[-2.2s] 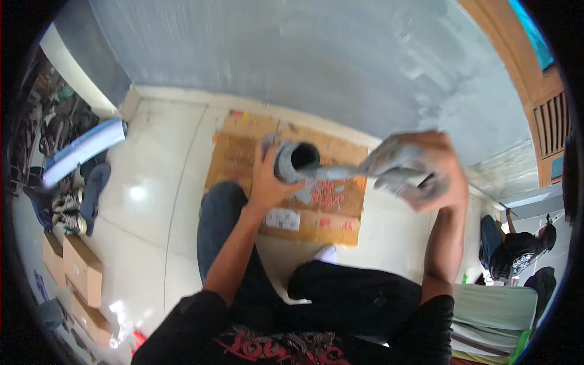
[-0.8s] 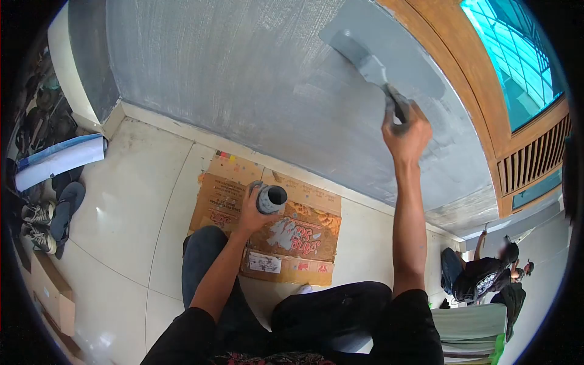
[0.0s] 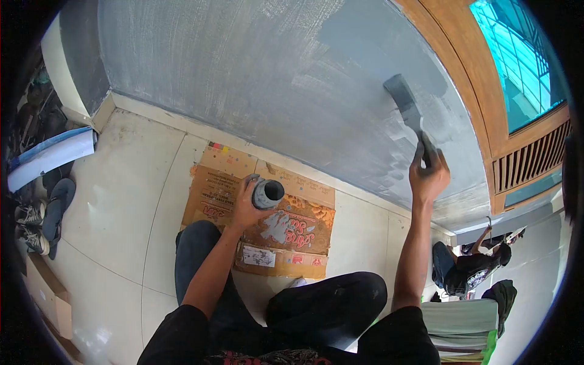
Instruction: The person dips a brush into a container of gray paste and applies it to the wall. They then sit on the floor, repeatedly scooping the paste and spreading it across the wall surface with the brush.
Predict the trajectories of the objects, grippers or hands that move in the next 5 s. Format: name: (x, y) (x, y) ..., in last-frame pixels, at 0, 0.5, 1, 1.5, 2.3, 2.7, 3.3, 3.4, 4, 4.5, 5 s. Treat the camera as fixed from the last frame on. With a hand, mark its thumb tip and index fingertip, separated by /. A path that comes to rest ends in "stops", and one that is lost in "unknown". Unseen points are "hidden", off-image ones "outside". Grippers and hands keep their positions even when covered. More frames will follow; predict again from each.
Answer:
paint brush: (413, 120) (384, 99) (344, 88) (359, 111) (328, 100) (398, 155) (363, 134) (367, 148) (332, 128) (380, 150) (306, 121)
right hand: (423, 145)/(425, 131) (398, 127)/(398, 115) (366, 122)/(366, 105) (377, 143)/(376, 128) (347, 129)/(347, 113) (405, 175)/(406, 166) (369, 159)/(371, 145) (375, 169)/(377, 158) (344, 152)/(344, 140) (389, 168)/(390, 161) (325, 145)/(323, 132)

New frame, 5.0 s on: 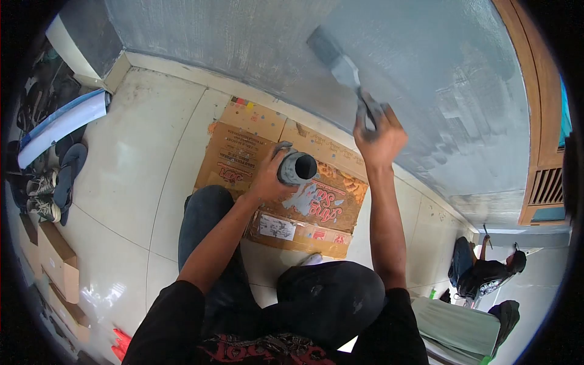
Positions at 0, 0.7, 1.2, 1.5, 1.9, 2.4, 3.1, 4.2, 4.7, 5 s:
paint brush: (348, 75) (342, 82) (365, 139) (300, 111) (325, 130) (323, 116) (357, 134) (345, 96) (397, 125) (355, 67)
right hand: (370, 108)/(368, 92) (358, 115)/(358, 99) (374, 172)/(375, 157) (318, 137)/(318, 124) (339, 150)/(339, 141) (340, 131)/(339, 124) (371, 148)/(371, 143) (360, 126)/(360, 111) (406, 152)/(409, 137) (376, 105)/(376, 86)

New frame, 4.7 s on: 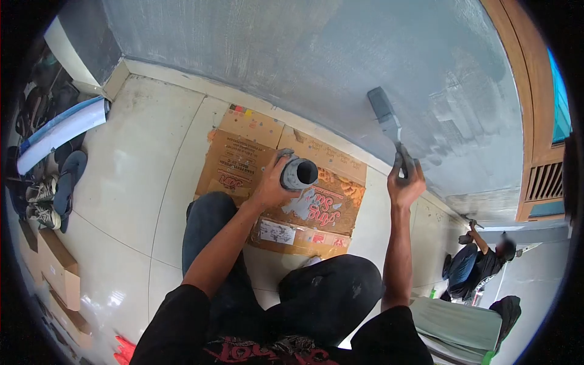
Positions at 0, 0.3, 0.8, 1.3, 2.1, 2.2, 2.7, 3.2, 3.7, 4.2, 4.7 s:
paint brush: (391, 130) (351, 76) (340, 98) (339, 93) (354, 118) (333, 116) (314, 115) (308, 121) (300, 122) (389, 187) (442, 112)
right hand: (401, 156)/(404, 141) (371, 111)/(371, 94) (357, 128)/(356, 114) (359, 125)/(356, 110) (363, 143)/(362, 131) (347, 141)/(344, 129) (329, 141)/(328, 130) (320, 146)/(322, 132) (316, 147)/(316, 134) (393, 204)/(396, 199) (439, 149)/(448, 134)

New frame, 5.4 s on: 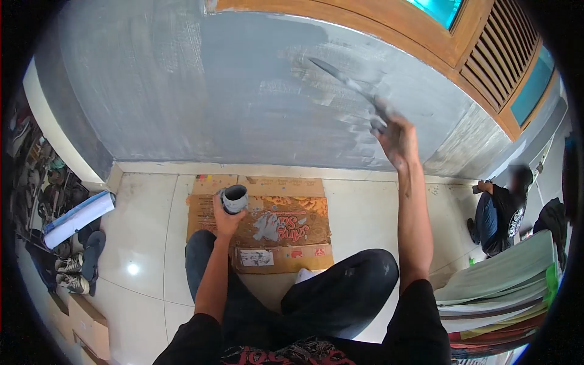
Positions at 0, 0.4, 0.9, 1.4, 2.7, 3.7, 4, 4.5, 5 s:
paint brush: (356, 87) (320, 56) (301, 59) (306, 53) (348, 51) (234, 39) (268, 33) (216, 46) (262, 52)
right hand: (385, 112)/(375, 99) (324, 35)/(333, 31) (300, 62)/(305, 53) (300, 53)/(298, 48) (348, 56)/(345, 48) (233, 42)/(233, 40) (271, 39)/(271, 32) (216, 50)/(213, 46) (265, 56)/(264, 55)

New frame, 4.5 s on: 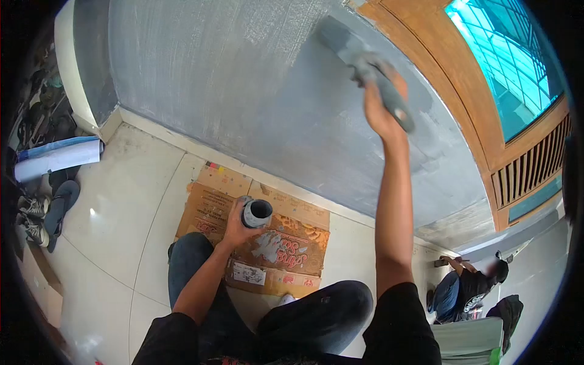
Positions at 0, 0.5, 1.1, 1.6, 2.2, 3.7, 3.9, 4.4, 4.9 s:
paint brush: (363, 66) (402, 109) (425, 150) (356, 96) (333, 107) (372, 159) (320, 122) (403, 182) (401, 181)
right hand: (363, 73)/(357, 61) (406, 118)/(399, 111) (426, 157)/(424, 151) (353, 106)/(352, 97) (333, 118)/(328, 105) (369, 170)/(368, 161) (322, 137)/(318, 124) (403, 188)/(401, 185) (398, 186)/(398, 182)

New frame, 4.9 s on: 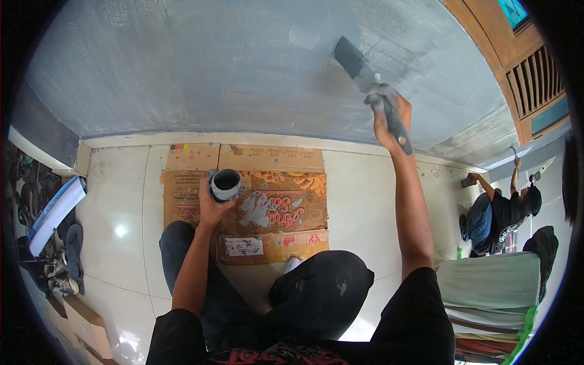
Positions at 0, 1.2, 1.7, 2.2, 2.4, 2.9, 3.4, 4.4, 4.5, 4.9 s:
gray paint container: (225, 184) (218, 182) (216, 184) (221, 183) (221, 184) (219, 183) (213, 182) (210, 181) (212, 181) (215, 183)
paint brush: (373, 89) (386, 97) (259, 74) (393, 110) (340, 59) (439, 105) (292, 14) (433, 49) (456, 79) outside
left hand: (235, 198)/(219, 175) (228, 195)/(211, 172) (228, 196)/(210, 172) (232, 195)/(216, 172) (230, 195)/(214, 174) (230, 194)/(211, 172) (225, 195)/(207, 172) (221, 192)/(203, 170) (223, 192)/(206, 170) (225, 194)/(209, 173)
right hand: (373, 99)/(369, 92) (386, 107)/(385, 100) (269, 86)/(257, 76) (392, 118)/(388, 111) (355, 76)/(347, 64) (436, 108)/(432, 100) (300, 35)/(291, 16) (437, 62)/(433, 52) (459, 89)/(455, 83) (412, 4)/outside

